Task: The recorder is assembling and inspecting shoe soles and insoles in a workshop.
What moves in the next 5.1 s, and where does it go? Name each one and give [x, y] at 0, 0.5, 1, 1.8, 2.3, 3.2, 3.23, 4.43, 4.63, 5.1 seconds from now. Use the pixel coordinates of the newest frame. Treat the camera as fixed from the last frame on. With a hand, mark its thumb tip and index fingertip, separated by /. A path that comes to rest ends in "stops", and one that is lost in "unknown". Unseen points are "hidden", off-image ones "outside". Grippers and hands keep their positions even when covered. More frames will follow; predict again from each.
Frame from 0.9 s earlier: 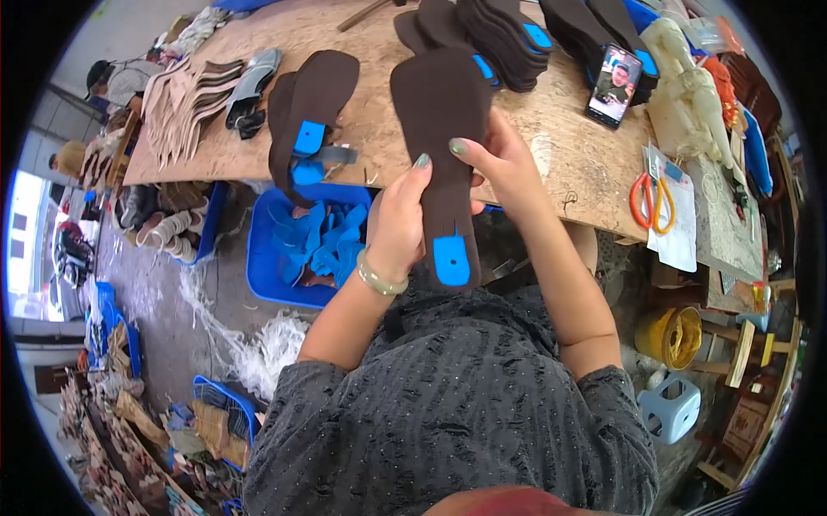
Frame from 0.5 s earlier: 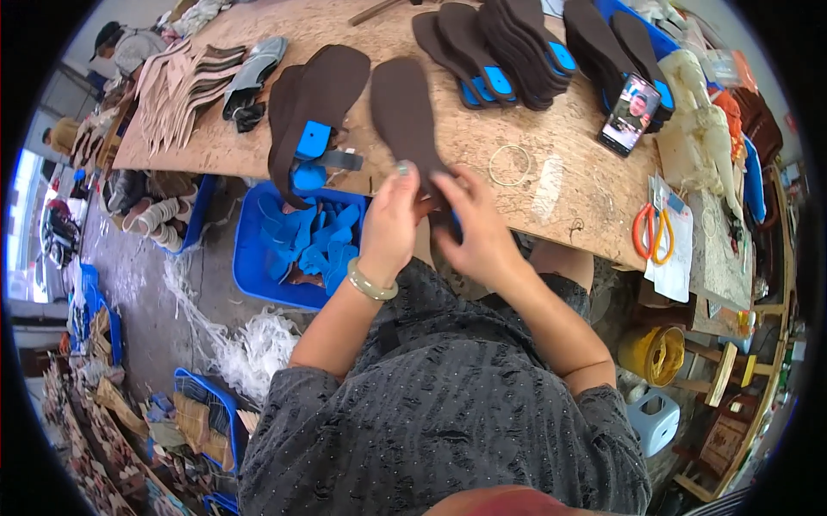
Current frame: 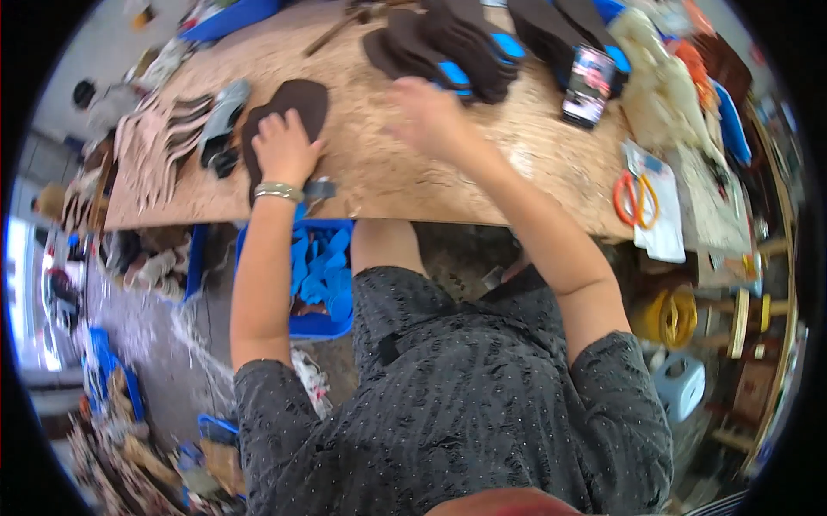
brown insole with reddish underside and dark edge strip: [295, 126] [295, 130] [335, 107] [489, 246] [507, 210] [499, 201] [503, 193] [494, 196] [481, 196] [453, 193]
left hand: [316, 140]/[290, 114] [295, 106]/[276, 85] [336, 72]/[309, 70] [481, 279]/[482, 249] [499, 232]/[500, 208] [490, 242]/[493, 213] [493, 246]/[496, 214] [436, 222]/[498, 195] [516, 220]/[512, 181] [466, 179]/[478, 162]
right hand: [393, 125]/[395, 97] [441, 242]/[439, 230] [454, 216]/[466, 169] [513, 278]/[499, 251] [513, 237]/[545, 200] [522, 257]/[516, 244] [525, 253]/[519, 239] [522, 228]/[506, 215] [508, 229]/[493, 223] [504, 279]/[494, 251]

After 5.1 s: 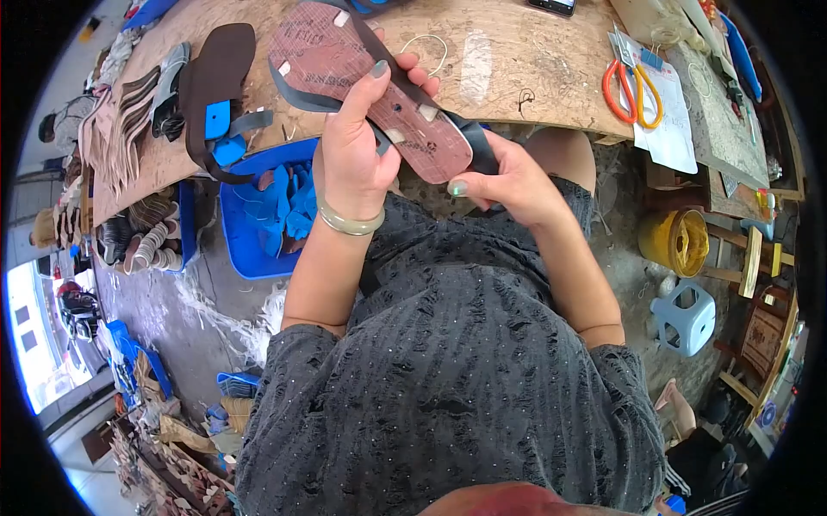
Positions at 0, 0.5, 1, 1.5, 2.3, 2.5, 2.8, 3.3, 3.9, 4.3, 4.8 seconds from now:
brown insole with reddish underside and dark edge strip: [363, 88] [340, 81] [347, 88] [313, 81] [292, 100] [291, 98] [309, 90] [348, 68] [327, 69] [299, 82] [354, 102]
left hand: [379, 69]/[396, 49] [359, 69]/[360, 32] [373, 78]/[376, 37] [341, 69]/[332, 30] [329, 74]/[313, 35] [329, 71]/[311, 34] [353, 68]/[349, 39] [385, 58]/[394, 31] [396, 87]/[409, 74] [372, 87]/[395, 84] [488, 200]/[479, 175]
right hand: [455, 184]/[444, 152] [484, 172]/[474, 140] [450, 115]/[421, 117] [447, 114]/[436, 112] [451, 121]/[440, 118] [446, 130]/[437, 125] [438, 139]/[435, 131] [427, 130]/[421, 125] [451, 107]/[436, 99] [441, 132]/[430, 120] [472, 110]/[474, 101]

